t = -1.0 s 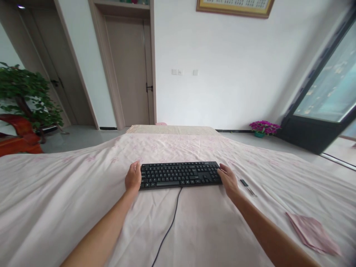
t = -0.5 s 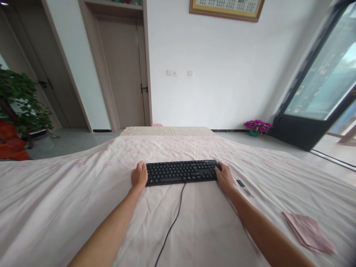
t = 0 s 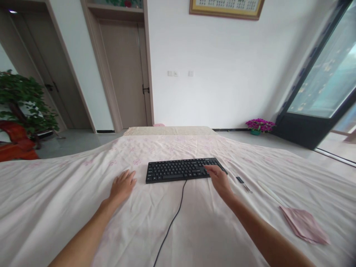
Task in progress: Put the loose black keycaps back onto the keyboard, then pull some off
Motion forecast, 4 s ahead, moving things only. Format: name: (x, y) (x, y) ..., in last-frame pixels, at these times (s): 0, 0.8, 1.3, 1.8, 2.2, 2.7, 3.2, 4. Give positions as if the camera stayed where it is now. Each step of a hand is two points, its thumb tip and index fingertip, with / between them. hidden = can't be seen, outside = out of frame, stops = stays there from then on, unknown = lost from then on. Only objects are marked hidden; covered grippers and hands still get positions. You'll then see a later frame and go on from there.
left hand: (135, 179)/(135, 173) (132, 183)/(131, 176) (131, 182)/(130, 176) (130, 182)/(131, 176) (130, 182)/(131, 177) (130, 184)/(131, 179) stops
right hand: (210, 171)/(205, 167) (199, 188)/(192, 188) (198, 188)/(192, 188) (195, 188)/(189, 186) (191, 195)/(182, 191) stops

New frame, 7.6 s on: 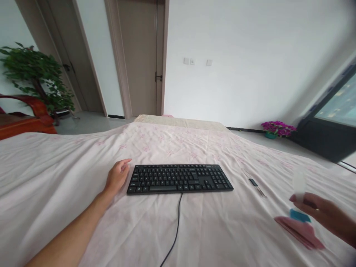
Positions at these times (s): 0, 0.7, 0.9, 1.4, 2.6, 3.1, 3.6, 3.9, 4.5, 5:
white brush with teal bristles: (299, 200) (148, 159) (168, 160) (154, 156) (161, 166) (143, 169) (177, 164) (148, 173) (186, 157) (188, 166)
left hand: (129, 166)/(130, 160) (131, 165)/(135, 162) (131, 166)/(135, 163) stops
right hand: (296, 202)/(295, 200) (148, 158)/(150, 162) (168, 159)/(170, 163) (155, 154)/(156, 158) (164, 166)/(161, 165) (142, 170)/(144, 173) (177, 165)/(180, 170) (149, 172)/(149, 177) (188, 156)/(188, 161) (189, 164)/(189, 167)

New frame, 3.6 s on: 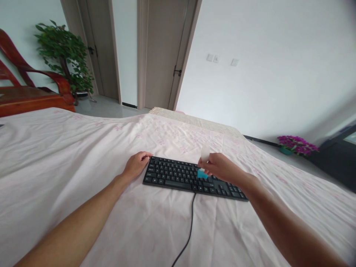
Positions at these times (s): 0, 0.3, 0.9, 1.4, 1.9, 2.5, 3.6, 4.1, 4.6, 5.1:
white brush with teal bristles: (204, 165) (173, 168) (211, 159) (214, 169) (200, 164) (212, 160) (228, 164) (248, 189) (250, 187) (237, 185)
right hand: (199, 165)/(201, 171) (172, 167)/(171, 172) (210, 157)/(210, 163) (212, 166)/(211, 169) (197, 160)/(197, 163) (209, 158)/(213, 163) (227, 163)/(231, 168) (245, 180)/(247, 184) (243, 177)/(248, 182) (230, 176)/(235, 181)

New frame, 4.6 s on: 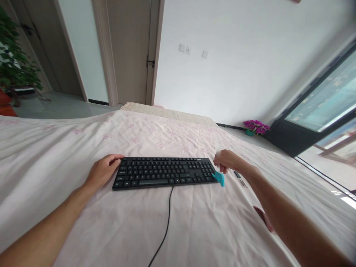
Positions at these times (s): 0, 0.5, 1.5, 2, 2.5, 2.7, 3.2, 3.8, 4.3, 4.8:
white brush with teal bristles: (219, 170) (208, 171) (134, 150) (135, 166) (177, 160) (173, 170) (137, 173) (152, 168) (243, 179) (275, 204)
right hand: (213, 162)/(217, 166) (202, 163)/(206, 167) (134, 146)/(133, 151) (132, 168)/(134, 171) (175, 157)/(176, 161) (172, 165)/(173, 169) (136, 167)/(137, 172) (150, 171)/(154, 175) (237, 175)/(236, 174) (264, 196)/(259, 192)

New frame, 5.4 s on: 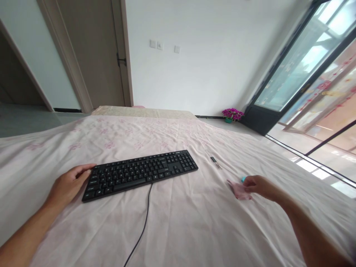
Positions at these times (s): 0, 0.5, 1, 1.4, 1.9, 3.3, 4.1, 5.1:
black wired keyboard: (145, 172) (145, 172) (145, 172) (145, 172) (148, 169) (161, 173) (160, 175) (158, 176)
folded pink cloth: (240, 190) (250, 185) (250, 185) (250, 185) (250, 185) (250, 185) (250, 185) hidden
left hand: (90, 171)/(94, 166) (90, 170)/(94, 166) (87, 169)/(95, 164) (89, 169)/(96, 163) (91, 167)/(93, 160) (98, 172)/(105, 164) (101, 171)/(107, 165) (102, 183)/(105, 162)

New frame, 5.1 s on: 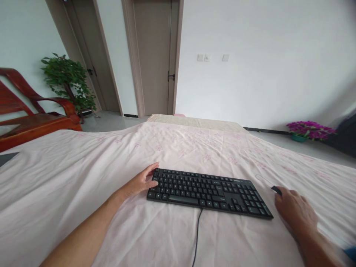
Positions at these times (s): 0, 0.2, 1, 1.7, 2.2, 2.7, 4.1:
black-handled wire keycap puller: (277, 191) (289, 186) (265, 183) (264, 184) (282, 182) hidden (159, 166)
left hand: (157, 182)/(159, 164) (156, 175)/(159, 165) (146, 166)/(154, 160) (147, 165)/(154, 161) (151, 167)/(154, 165) (153, 170)/(156, 168) (152, 170)/(156, 167)
right hand: (276, 194)/(276, 189) (285, 188)/(286, 186) (258, 182)/(257, 185) (258, 182)/(256, 184) (271, 182)/(268, 181) unknown

